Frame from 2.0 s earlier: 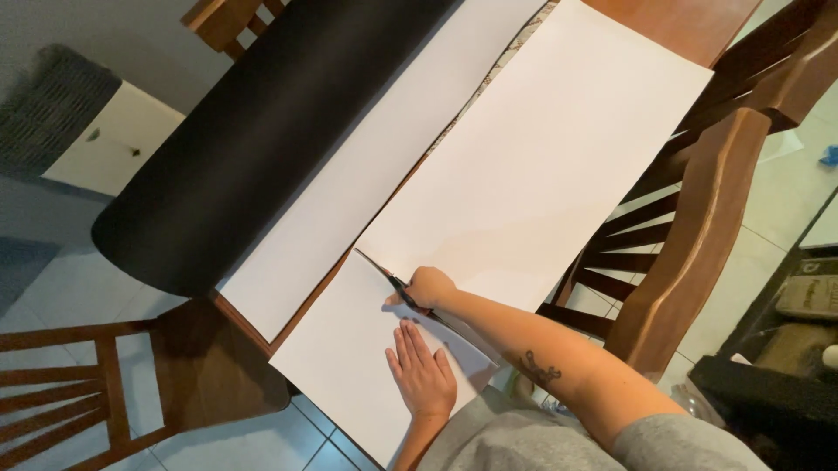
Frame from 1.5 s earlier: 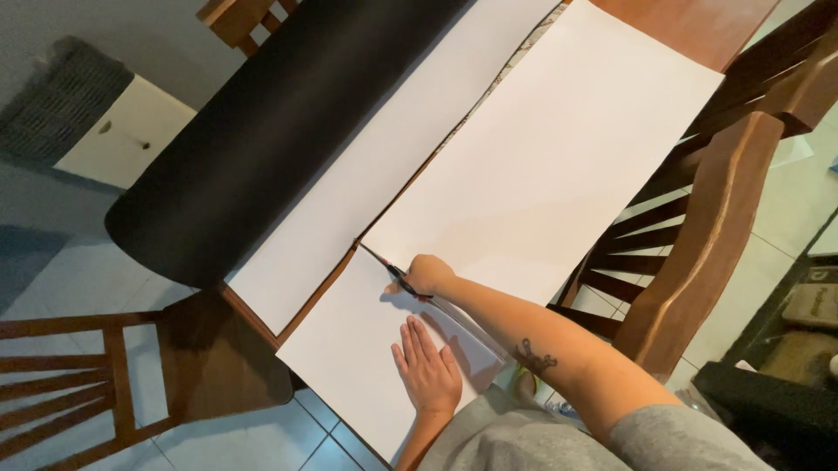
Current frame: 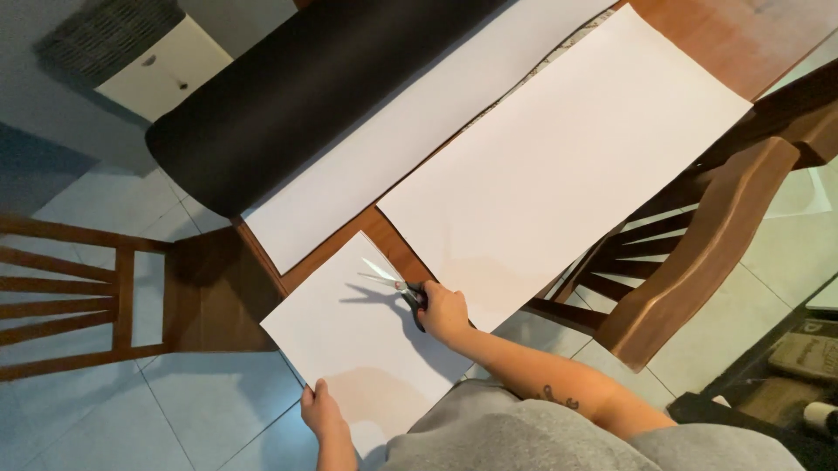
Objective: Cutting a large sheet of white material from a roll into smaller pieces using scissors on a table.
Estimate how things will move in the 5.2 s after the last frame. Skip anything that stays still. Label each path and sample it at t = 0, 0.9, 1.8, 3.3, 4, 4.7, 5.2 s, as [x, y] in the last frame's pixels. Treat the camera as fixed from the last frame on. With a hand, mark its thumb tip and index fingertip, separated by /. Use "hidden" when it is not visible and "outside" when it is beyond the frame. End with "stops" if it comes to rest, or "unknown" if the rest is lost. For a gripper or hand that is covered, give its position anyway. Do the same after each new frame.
black-handled scissors: [405, 288] [545, 166] [545, 172] [513, 211] [495, 200] stops
stack of cut white pieces: [364, 335] [487, 225] [480, 226] [439, 261] stops
left hand: [320, 381]/[325, 384] [445, 266]/[425, 255] [410, 250]/[417, 250] [361, 320]/[385, 304] [328, 266]/[357, 255] [345, 250]/[353, 250] [324, 251]/[345, 247]
right hand: [428, 307]/[422, 300] [532, 182]/[543, 180] [531, 194]/[541, 183] [504, 239]/[513, 227] [485, 227]/[496, 213] stops

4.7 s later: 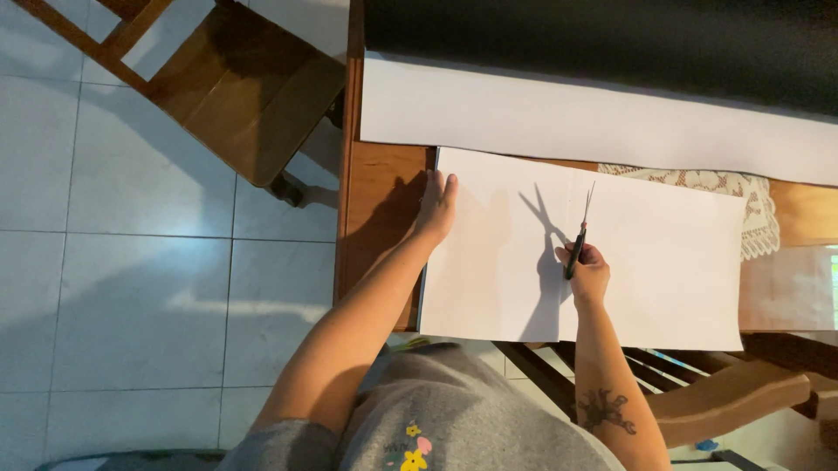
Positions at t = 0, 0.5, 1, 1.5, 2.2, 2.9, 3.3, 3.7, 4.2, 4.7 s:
black-handled scissors: [580, 238] [575, 241] [576, 242] [571, 241] [500, 237] [516, 354] [494, 393] [495, 381] [495, 374] [490, 357]
stack of cut white pieces: [500, 247] [498, 245] [496, 243] [496, 247] [423, 252] [417, 236] stops
long white sheet: [632, 259] [632, 259] [632, 259] [632, 259] [576, 252] [586, 246] stops
left hand: [452, 171]/[438, 172] [441, 156]/[439, 165] [402, 231]/[424, 228] [431, 236]/[416, 229] [365, 241]/[343, 235] [454, 274]/[451, 246] [469, 281]/[472, 251] stops
right hand: [553, 250]/[568, 246] [548, 251]/[566, 245] [549, 251]/[564, 248] [546, 252]/[558, 250] [487, 256]/[502, 244] [494, 374]/[500, 371] [480, 406]/[484, 422] [474, 386]/[483, 404] [474, 382]/[487, 406] [473, 366]/[480, 390]

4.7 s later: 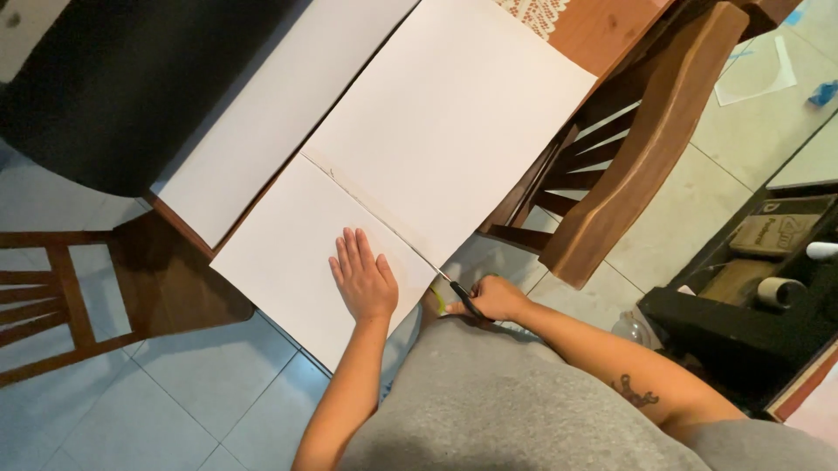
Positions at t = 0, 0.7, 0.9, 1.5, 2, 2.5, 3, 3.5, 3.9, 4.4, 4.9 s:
black-handled scissors: [457, 288] [449, 283] [441, 276] [428, 268] [419, 260] [408, 253] [396, 244] [386, 234] [379, 228] [367, 221] [358, 212]
right hand: [447, 309]/[476, 316] [438, 307]/[471, 314] [430, 297]/[460, 305] [419, 291]/[444, 295] [426, 279]/[435, 291] [417, 270]/[421, 284] [400, 258]/[415, 273] [381, 251]/[403, 258] [374, 244]/[396, 253] [370, 235]/[381, 249] [354, 225]/[378, 237]

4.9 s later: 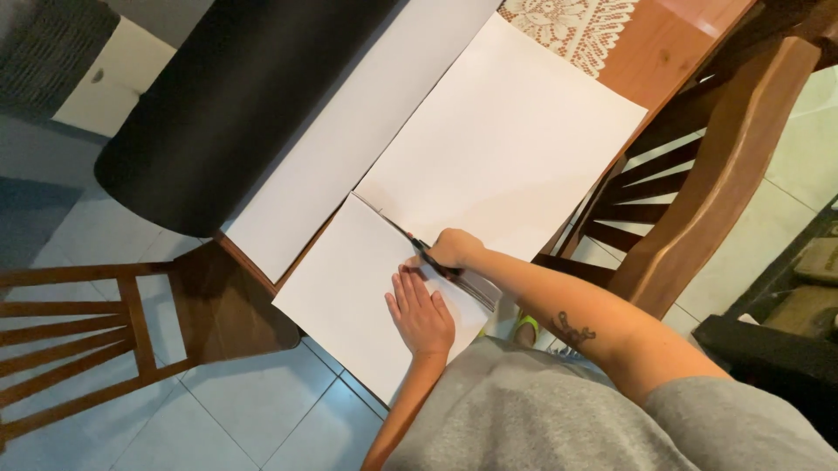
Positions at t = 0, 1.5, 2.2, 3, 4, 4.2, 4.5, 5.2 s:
black-handled scissors: [420, 246] [393, 223] [383, 215] [414, 260] [496, 154] [545, 102] [539, 114] [489, 187]
stack of cut white pieces: [377, 298] [377, 298] [377, 298] [380, 304] [423, 224] [480, 189] [485, 187] [436, 253]
left hand: [436, 291]/[414, 273] [437, 292]/[415, 269] [437, 293]/[415, 269] [353, 357]/[329, 361] [392, 293]/[384, 288] [441, 238]/[423, 241] [447, 237]/[425, 234] [400, 312]/[380, 304]
right hand: [417, 259]/[439, 270] [399, 237]/[411, 255] [385, 227]/[403, 245] [440, 274]/[436, 259] [484, 184]/[487, 162] [528, 144]/[536, 115] [530, 147]/[538, 122] [487, 217]/[496, 197]

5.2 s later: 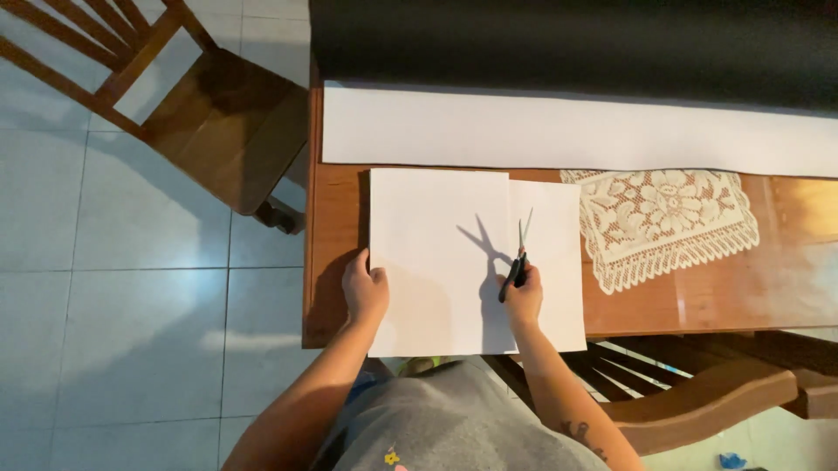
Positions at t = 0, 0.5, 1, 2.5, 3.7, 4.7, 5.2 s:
black-handled scissors: [520, 259] [529, 257] [526, 256] [519, 264] [501, 258] [496, 368] [487, 401]
stack of cut white pieces: [441, 262] [439, 258] [437, 252] [435, 267] [429, 260] [406, 247] [406, 247]
long white sheet: [547, 255] [547, 255] [547, 255] [547, 255] [544, 268] [516, 255] [516, 255]
left hand: [375, 274]/[366, 253] [334, 226]/[365, 231] [331, 263]/[365, 259] [338, 180]/[363, 186] [372, 210]/[358, 210] [446, 301]/[448, 265] [462, 305]/[465, 271]
right hand: [498, 276]/[516, 270] [507, 268]/[522, 266] [503, 270]/[517, 269] [496, 276]/[513, 270] [488, 273]/[502, 265] [475, 394]/[489, 386] [466, 412]/[478, 430]

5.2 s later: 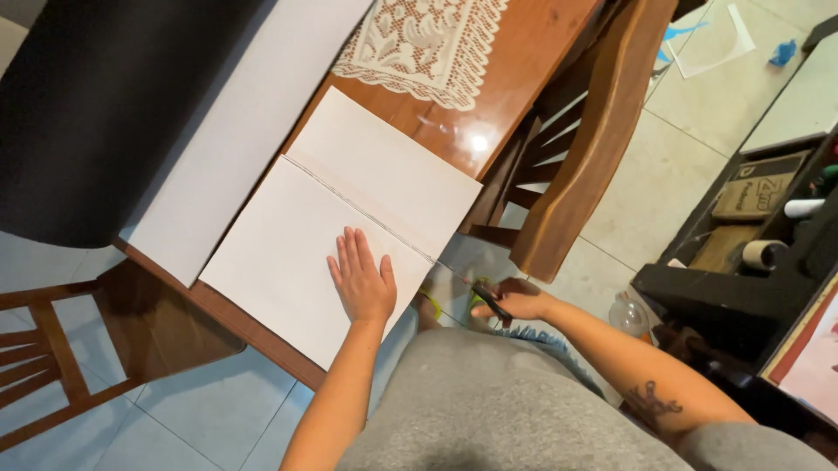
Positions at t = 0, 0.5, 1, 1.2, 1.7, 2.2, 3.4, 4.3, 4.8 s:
black-handled scissors: [481, 292] [471, 285] [467, 284] [459, 278] [450, 271] [441, 266] [417, 252] [407, 245] [391, 235]
right hand: [472, 318]/[497, 316] [463, 310]/[489, 308] [466, 311]/[486, 309] [455, 305]/[480, 303] [446, 298]/[472, 295] [434, 290]/[462, 291] [405, 276]/[435, 279] [414, 261]/[425, 276] [394, 254]/[411, 271]

